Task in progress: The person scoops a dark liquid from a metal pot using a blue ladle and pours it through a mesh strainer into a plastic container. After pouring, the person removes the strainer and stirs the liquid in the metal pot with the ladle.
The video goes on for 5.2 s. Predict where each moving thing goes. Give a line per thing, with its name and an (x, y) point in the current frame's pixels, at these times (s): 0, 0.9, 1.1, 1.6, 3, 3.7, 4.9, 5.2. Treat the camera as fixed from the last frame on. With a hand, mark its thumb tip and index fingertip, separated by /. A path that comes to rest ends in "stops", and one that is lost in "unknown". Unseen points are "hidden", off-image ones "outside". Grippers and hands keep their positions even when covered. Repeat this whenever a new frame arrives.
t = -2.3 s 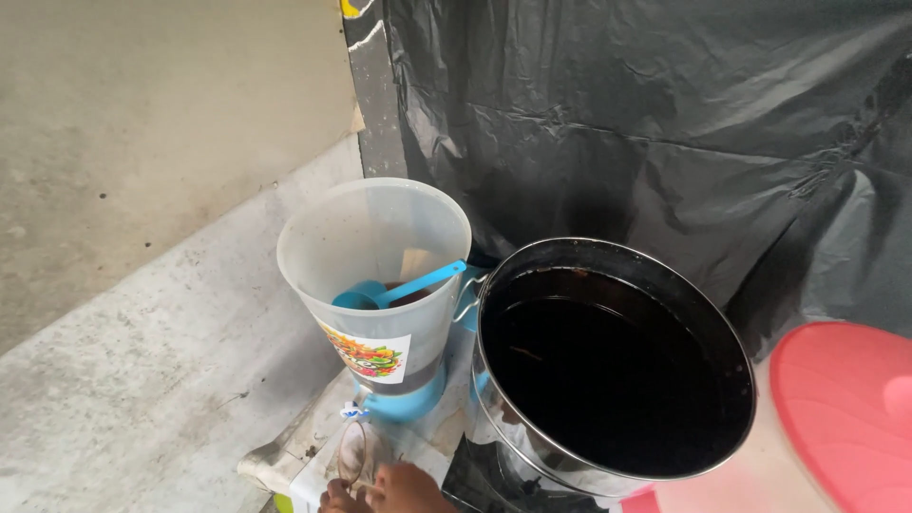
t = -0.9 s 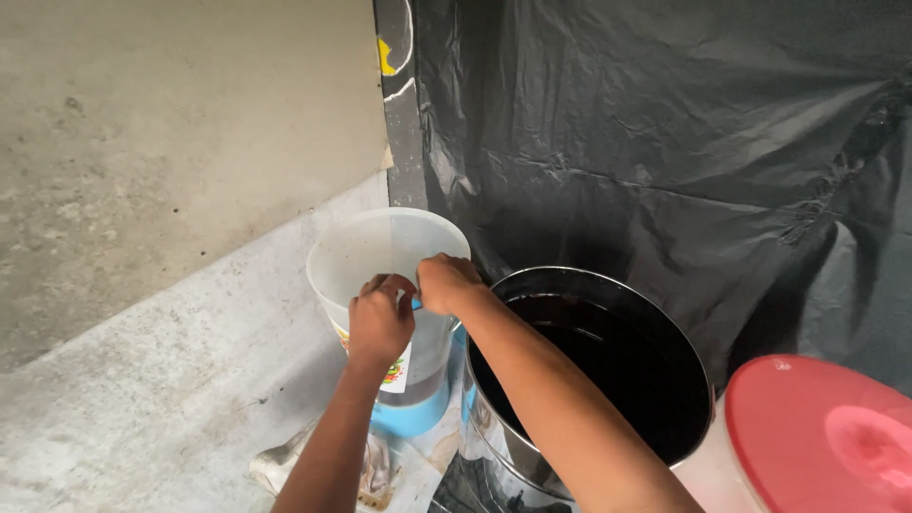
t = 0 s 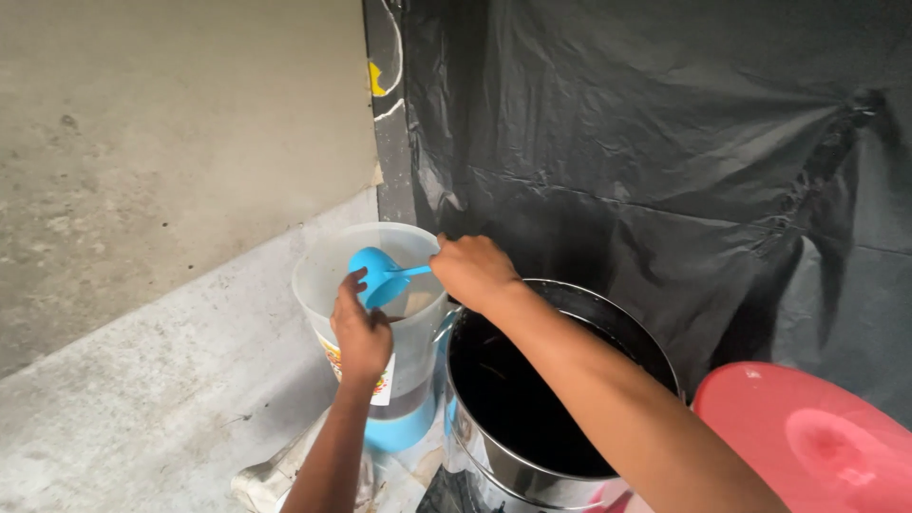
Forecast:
blue plastic ladle: (399, 274) (523, 237) (567, 278) (550, 337) (524, 348) (564, 358) (533, 336) (548, 342)
left hand: (377, 311)/(362, 269) (400, 283)/(396, 274) (406, 282)/(406, 275) (405, 344)/(422, 320) (419, 330)/(422, 348) (414, 331)/(421, 351) stops
right hand: (452, 262)/(446, 270) (654, 246)/(630, 231) (730, 279)/(699, 262) (675, 328)/(661, 314) (551, 313)/(546, 319) (579, 293)/(582, 325) (583, 280)/(576, 297) (572, 298)/(566, 308)

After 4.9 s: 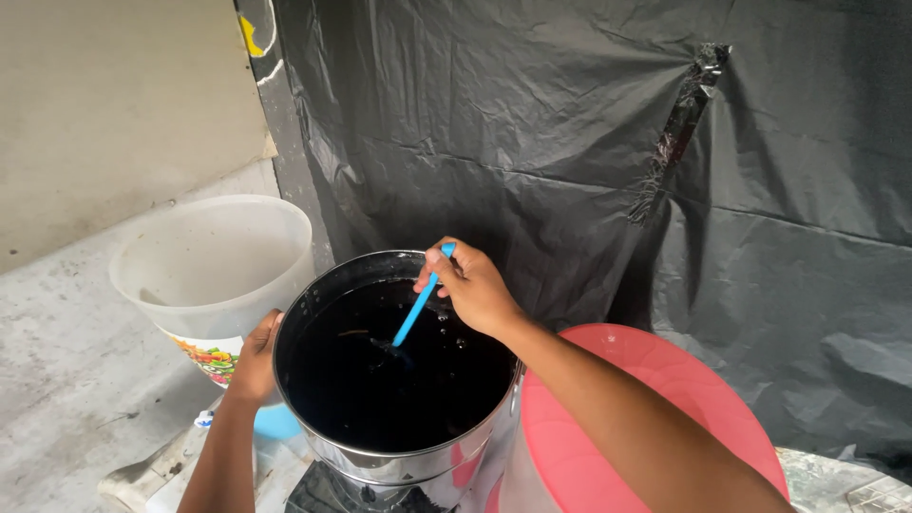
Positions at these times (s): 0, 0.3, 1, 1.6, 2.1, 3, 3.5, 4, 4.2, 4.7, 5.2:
blue plastic ladle: (415, 312) (435, 318) (426, 351) (387, 329) (415, 315) (418, 358) (398, 336) (419, 304) (433, 304) (445, 335) (403, 365)
right hand: (427, 250)/(425, 269) (424, 270)/(422, 281) (409, 282)/(409, 306) (416, 264)/(409, 280) (412, 275)/(413, 286) (396, 322)/(394, 331) (402, 281)/(397, 287) (426, 254)/(424, 266) (425, 260)/(427, 273) (420, 291)/(425, 309) (388, 328)/(386, 336)

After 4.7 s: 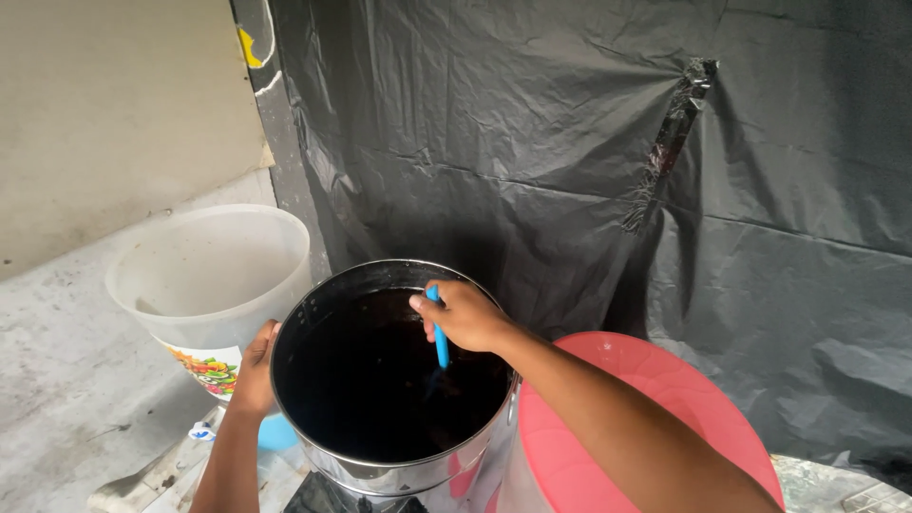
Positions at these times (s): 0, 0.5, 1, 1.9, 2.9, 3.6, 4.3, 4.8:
blue plastic ladle: (442, 343) (400, 374) (395, 328) (444, 323) (397, 355) (420, 309) (437, 339) (414, 360)
right hand: (417, 300)/(422, 318) (385, 337)/(383, 345) (404, 282)/(399, 287) (427, 266)/(431, 291) (398, 290)/(399, 303) (425, 259)/(426, 279) (409, 290)/(416, 321) (397, 306)/(388, 320)

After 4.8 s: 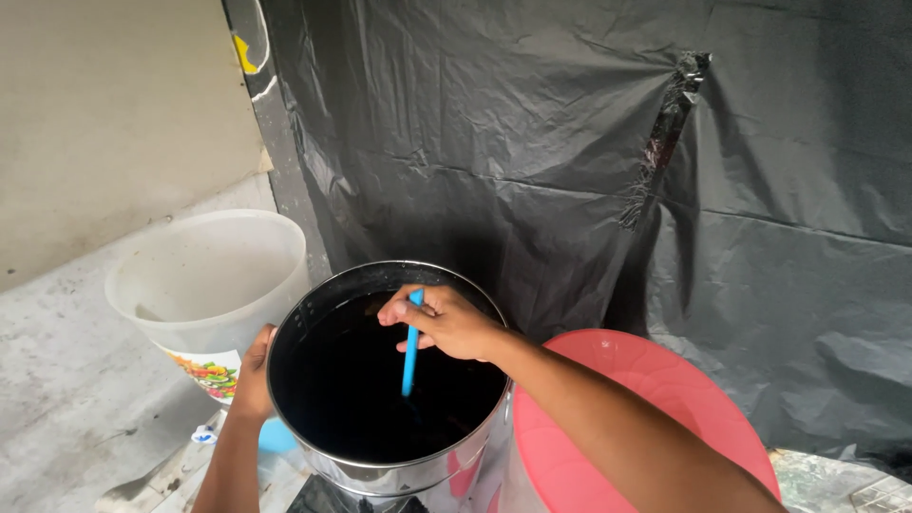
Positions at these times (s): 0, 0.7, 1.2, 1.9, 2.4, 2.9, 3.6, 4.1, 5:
blue plastic ladle: (410, 359) (396, 324) (440, 304) (443, 341) (401, 366) (391, 329) (443, 316) (434, 351) (392, 333)
right hand: (393, 307)/(384, 320) (411, 270)/(402, 283) (435, 251)/(437, 278) (417, 272)/(422, 300) (389, 306)/(385, 322) (405, 273)/(399, 287) (433, 251)/(432, 277) (408, 279)/(407, 311) (417, 260)/(404, 283)

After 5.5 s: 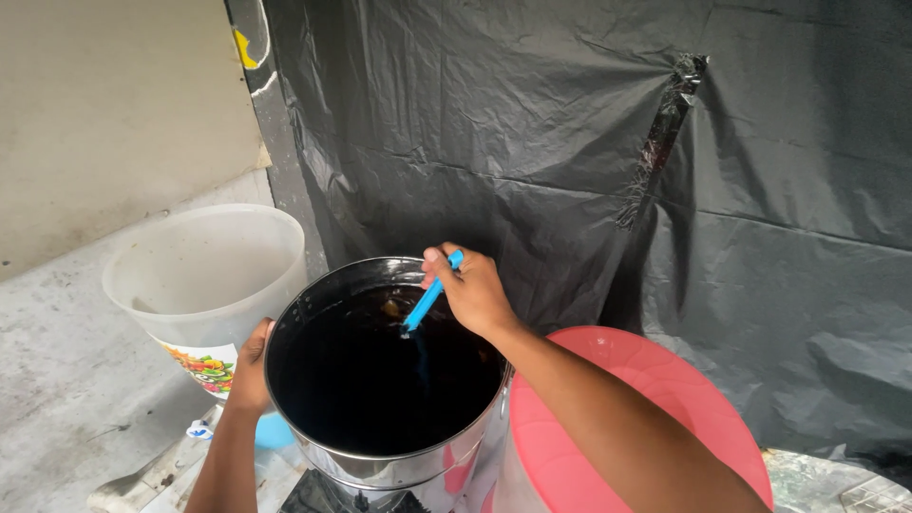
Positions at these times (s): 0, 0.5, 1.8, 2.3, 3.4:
blue plastic ladle: (425, 302) (444, 322) (393, 317) (433, 305) (413, 347)
right hand: (429, 250)/(422, 267) (434, 251)/(431, 282) (403, 267)/(394, 282) (426, 254)/(428, 281) (408, 271)/(387, 312)

